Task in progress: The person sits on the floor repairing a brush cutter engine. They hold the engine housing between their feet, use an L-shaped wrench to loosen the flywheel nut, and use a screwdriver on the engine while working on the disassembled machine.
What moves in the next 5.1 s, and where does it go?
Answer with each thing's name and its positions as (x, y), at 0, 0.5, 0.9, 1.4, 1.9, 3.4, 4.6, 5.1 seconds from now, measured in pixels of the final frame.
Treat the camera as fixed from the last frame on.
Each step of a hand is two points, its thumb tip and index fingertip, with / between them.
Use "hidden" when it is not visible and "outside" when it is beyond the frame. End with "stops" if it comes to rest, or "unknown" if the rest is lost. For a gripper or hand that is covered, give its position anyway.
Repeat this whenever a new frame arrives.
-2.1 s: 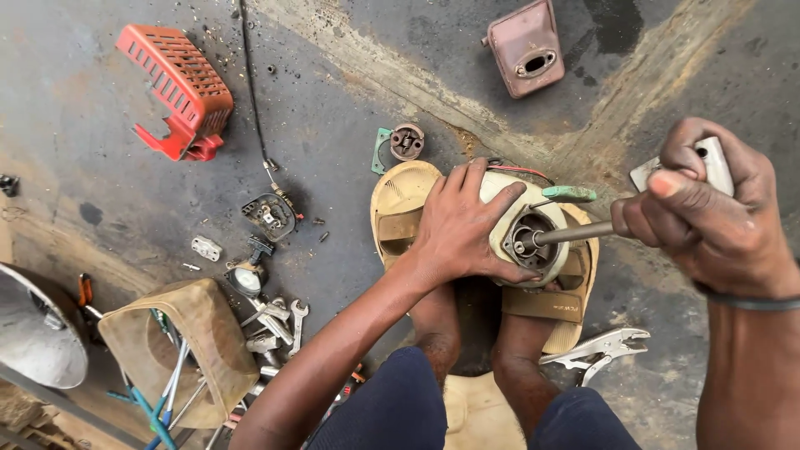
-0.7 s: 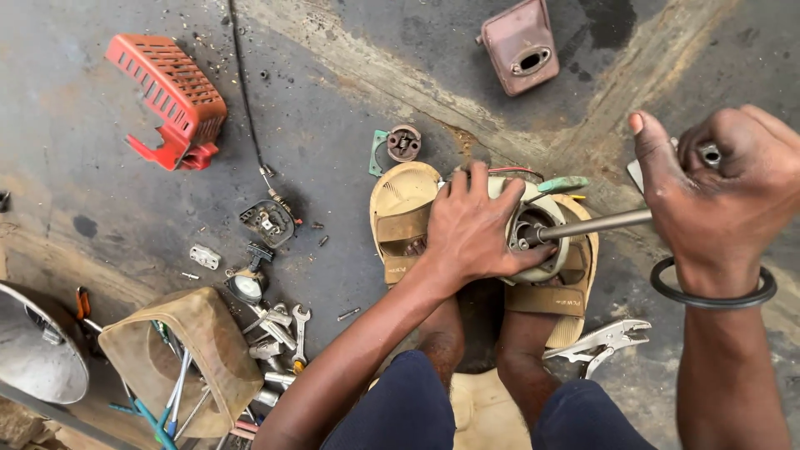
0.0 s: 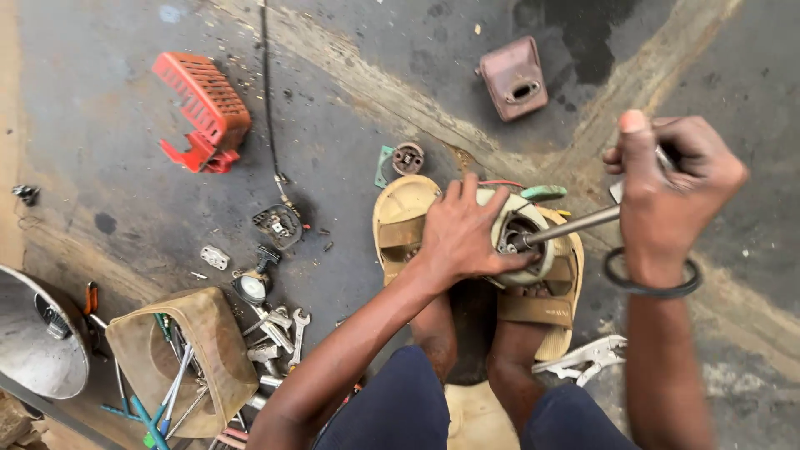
L-shaped socket wrench: (606, 215) (656, 221) (587, 234) (560, 247) (563, 237) (586, 227) (552, 187) (563, 201)
left hand: (531, 261)/(507, 191) (528, 255)/(518, 185) (530, 295)/(513, 202) (504, 301)/(512, 197) (497, 299)/(509, 196) (501, 300)/(505, 205) (495, 297)/(501, 206) (494, 295)/(500, 202)
right hand: (617, 133)/(629, 162) (781, 223)/(722, 220) (583, 241)/(588, 228) (556, 257)/(559, 241) (532, 233)/(558, 240) (616, 212)/(621, 211) (551, 166)/(554, 162) (532, 246)/(554, 195)

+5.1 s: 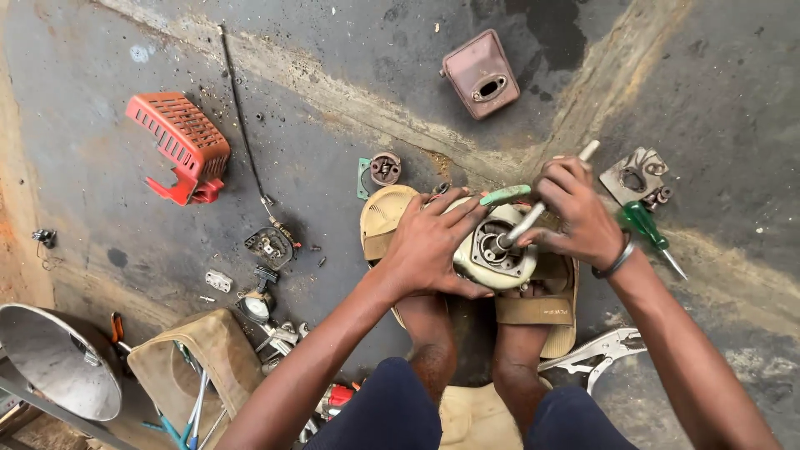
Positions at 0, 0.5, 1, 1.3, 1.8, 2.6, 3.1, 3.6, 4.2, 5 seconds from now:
L-shaped socket wrench: (548, 200) (554, 197) (557, 254) (569, 300) (559, 327) (543, 305) (507, 316) (559, 322) (555, 242) (582, 218)
cream brush cutter engine: (489, 243) (486, 242) (484, 243) (484, 245) (479, 250) (473, 250) (474, 246) (480, 251) (485, 251) (490, 248)
right hand: (519, 249)/(539, 195) (524, 209)/(540, 205) (564, 249)/(560, 229) (550, 275)/(543, 228) (531, 262)/(539, 227) (519, 249)/(531, 239) (486, 262)/(499, 232) (535, 295)/(526, 255) (533, 257)/(555, 225) (665, 171)/(676, 177)

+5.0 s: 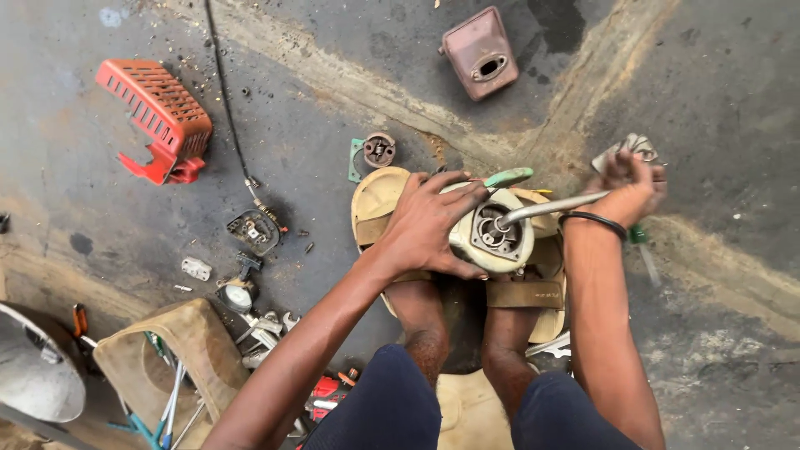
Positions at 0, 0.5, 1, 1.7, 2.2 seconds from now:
L-shaped socket wrench: (569, 202) (494, 165) (514, 163) (538, 152) (551, 183)
pinkish-brown muffler: (480, 53) (483, 39) (431, 66) stops
grey metal plate: (625, 154) (561, 91) (549, 73) stops
left hand: (476, 281)/(482, 188) (475, 288)/(486, 198) (486, 284)/(488, 196) (496, 248)/(495, 195) (485, 239)/(503, 193)
right hand: (649, 158)/(659, 165) (488, 76)/(467, 87) (502, 90)/(499, 88) (535, 65)/(521, 75) (565, 99)/(551, 100)

